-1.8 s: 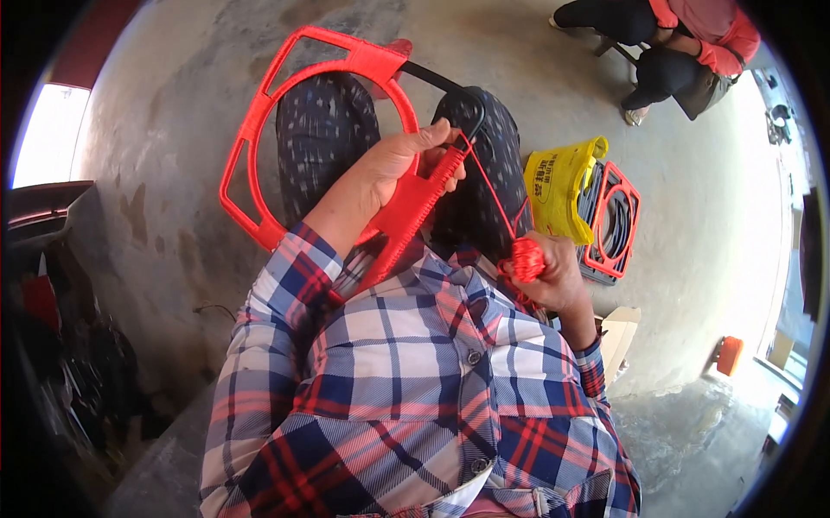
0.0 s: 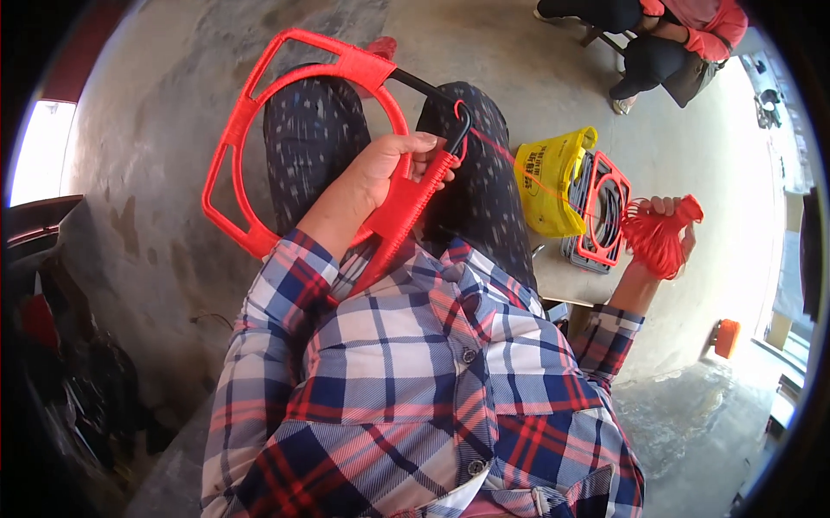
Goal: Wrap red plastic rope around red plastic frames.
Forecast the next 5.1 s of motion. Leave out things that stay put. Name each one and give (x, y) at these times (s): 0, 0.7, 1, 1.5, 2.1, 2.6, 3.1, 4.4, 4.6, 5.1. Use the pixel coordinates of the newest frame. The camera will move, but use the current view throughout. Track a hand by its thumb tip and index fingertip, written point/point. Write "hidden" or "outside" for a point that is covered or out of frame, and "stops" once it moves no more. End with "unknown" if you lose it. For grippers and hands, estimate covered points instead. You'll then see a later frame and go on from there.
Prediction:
red rope-wrapped frame with black corner: (327, 163) (325, 165) (324, 163) (341, 152) (333, 158) (326, 160) (329, 160) (337, 151) (331, 154) (332, 156)
bundle of red plastic rope: (661, 233) (539, 252) (606, 190) (467, 138) (526, 219) (625, 236) (506, 219) (461, 119) (550, 160) (489, 192)
left hand: (427, 141)/(444, 144) (439, 155)/(446, 138) (428, 128)/(443, 144) (438, 128)/(465, 150) (429, 137)/(455, 154) (416, 125)/(445, 137) (422, 131)/(447, 132) (416, 118)/(450, 118) (419, 127)/(446, 128) (436, 140)/(461, 148)
right hand: (689, 223)/(682, 207) (527, 248)/(532, 223) (628, 179)/(617, 154) (479, 137)/(493, 71) (560, 188)/(548, 176) (655, 224)/(639, 216) (495, 214)/(498, 202) (500, 151)/(501, 130) (601, 167)/(591, 144) (487, 182)/(494, 162)

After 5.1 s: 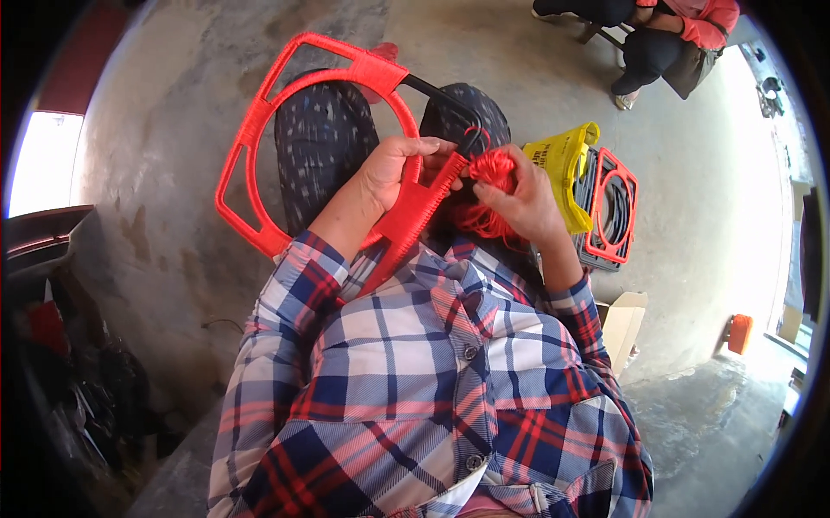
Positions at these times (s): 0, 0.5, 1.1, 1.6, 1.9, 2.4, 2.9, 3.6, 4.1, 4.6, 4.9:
bundle of red plastic rope: (489, 192) (621, 209) (496, 199) (479, 152) (518, 137) (585, 259) (577, 205) (420, 114) (426, 117) (425, 121) (447, 133)
left hand: (435, 144)/(460, 150) (426, 126)/(450, 145) (422, 128)/(456, 160) (416, 113)/(470, 154) (417, 110)/(470, 152) (400, 110)/(444, 141) (403, 113)/(444, 144) (401, 119)/(438, 123) stops
right hand: (486, 182)/(493, 162) (637, 172)/(628, 173) (484, 193)/(483, 130) (456, 152)/(452, 116) (531, 137)/(536, 135) (601, 229)/(586, 233) (597, 190)/(588, 184) (498, 146)/(509, 110) (481, 139)/(481, 129) (497, 158)/(507, 132) (502, 164)/(496, 141)

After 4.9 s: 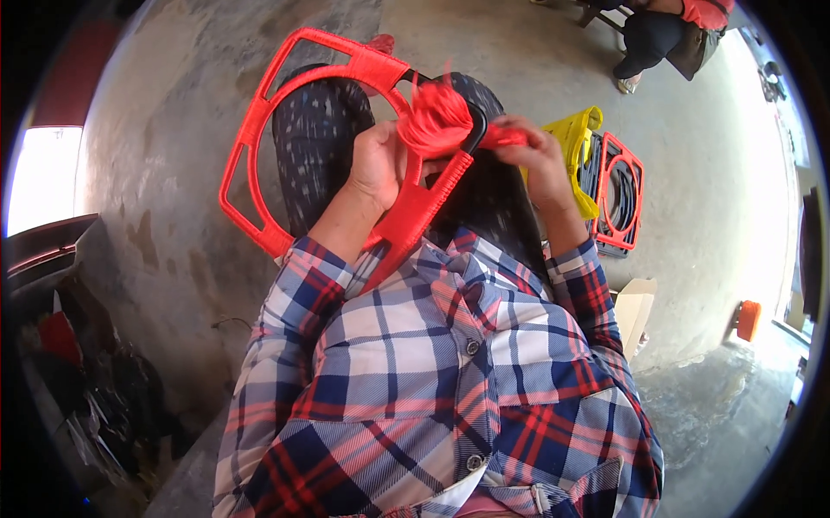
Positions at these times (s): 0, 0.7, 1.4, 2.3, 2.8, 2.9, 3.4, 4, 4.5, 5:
bundle of red plastic rope: (447, 124) (501, 190) (707, 231) (486, 138) (552, 224) (591, 233) (518, 173) (504, 181) (492, 180) (494, 183)
left hand: (397, 112)/(442, 115) (444, 148)/(463, 142) (413, 111)/(450, 142) (428, 113)/(472, 146) (419, 110)/(458, 144) (407, 104)/(451, 134) (407, 105)/(451, 135) (420, 118)/(458, 142) (418, 124)/(446, 139) (425, 123)/(454, 139)
right hand: (504, 154)/(497, 130) (494, 175)/(493, 164) (721, 233)/(718, 214) (454, 146)/(448, 108) (544, 218)/(544, 202) (604, 210)/(589, 202) (502, 158)/(503, 152) (505, 146)/(503, 152) (472, 148)/(476, 150) (478, 153)/(479, 155)

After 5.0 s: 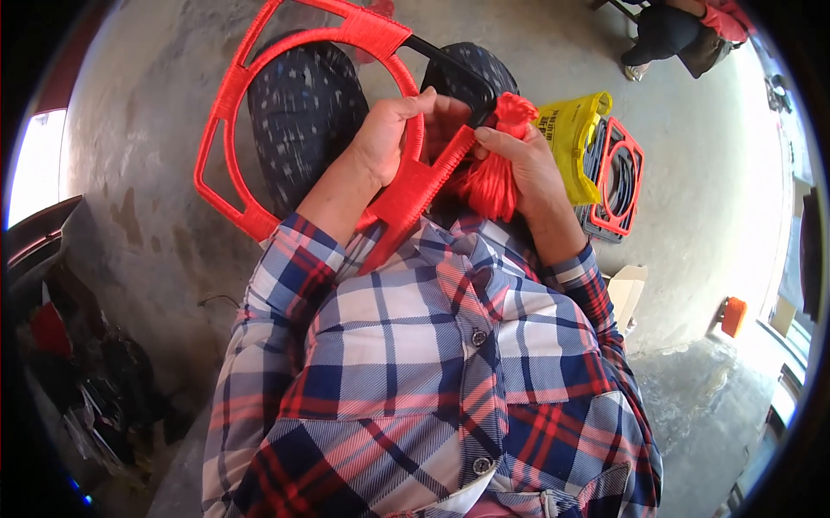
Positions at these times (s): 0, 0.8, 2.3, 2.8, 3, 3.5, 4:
bundle of red plastic rope: (499, 161) (478, 90) (547, 213) (628, 181) (602, 178) (470, 120) (524, 126)
left hand: (428, 91)/(458, 110) (392, 83)/(406, 67) (434, 107)/(461, 113) (426, 92)/(453, 109) (414, 80)/(449, 97) (399, 67)/(440, 76) (421, 84)/(449, 103)
right hand: (484, 128)/(485, 129) (471, 106)/(447, 93) (518, 194)/(524, 169) (653, 149)/(637, 148) (623, 172)/(614, 140) (483, 117)/(486, 47) (522, 133)/(538, 110)

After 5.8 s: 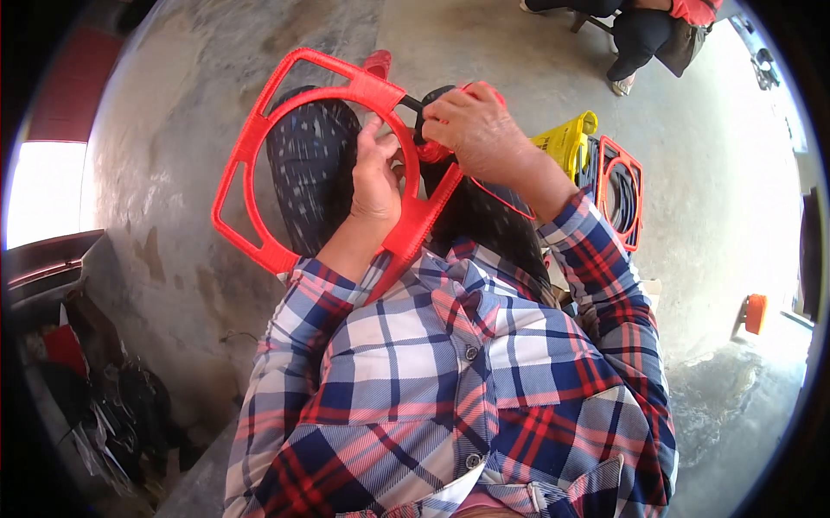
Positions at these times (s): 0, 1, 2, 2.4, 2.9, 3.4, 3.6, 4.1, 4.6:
bundle of red plastic rope: (456, 127) (577, 190) (484, 193) (496, 189) (492, 188) (610, 181) (701, 224) (477, 179) (475, 143)
left hand: (388, 134)/(398, 119) (412, 148)/(440, 146) (422, 149)/(456, 149) (425, 146)/(458, 151) (423, 145)/(456, 151) (418, 134)/(447, 152) (422, 128)/(455, 150) (427, 151)/(463, 175) (421, 137)/(466, 172)
right hand: (450, 141)/(430, 129) (621, 202)/(612, 173) (467, 171)/(477, 152) (475, 163)/(487, 144) (473, 164)/(486, 146) (604, 156)/(604, 155) (718, 208)/(714, 207) (484, 180)/(477, 118) (457, 153)/(463, 123)

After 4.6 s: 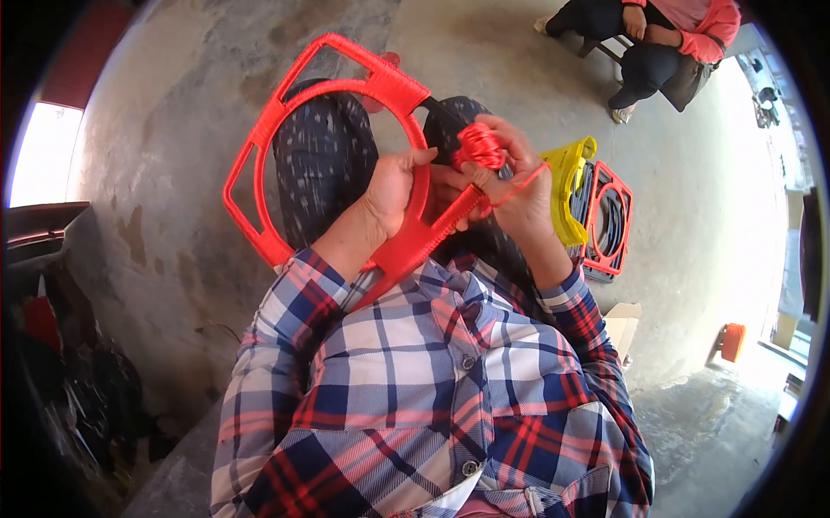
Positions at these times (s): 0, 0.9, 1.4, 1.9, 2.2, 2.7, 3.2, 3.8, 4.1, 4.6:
red rope-wrapped frame with black corner: (346, 171) (341, 173) (347, 173) (338, 174) (336, 172) (343, 168) (344, 172) (336, 175) (337, 175) (325, 178)
bundle of red plastic rope: (482, 158) (630, 253) (504, 239) (537, 239) (530, 158) (448, 126) (437, 134) (612, 215) (521, 206) (653, 232)
left hand: (430, 145)/(470, 185) (422, 142)/(461, 176) (426, 141)/(469, 173) (421, 138)/(464, 159) (409, 136)/(436, 141) (409, 135)/(448, 137) (403, 140)/(448, 144) (432, 161)/(460, 175) (432, 163)/(463, 168) (419, 137)/(453, 164)
right hand: (464, 166)/(473, 137) (629, 232)/(622, 217) (488, 226)/(481, 201) (526, 216)/(524, 212) (535, 140)/(532, 117) (502, 158)/(521, 118) (479, 188)/(480, 157) (630, 191)/(622, 181) (504, 192)/(511, 179) (666, 208)/(660, 213)

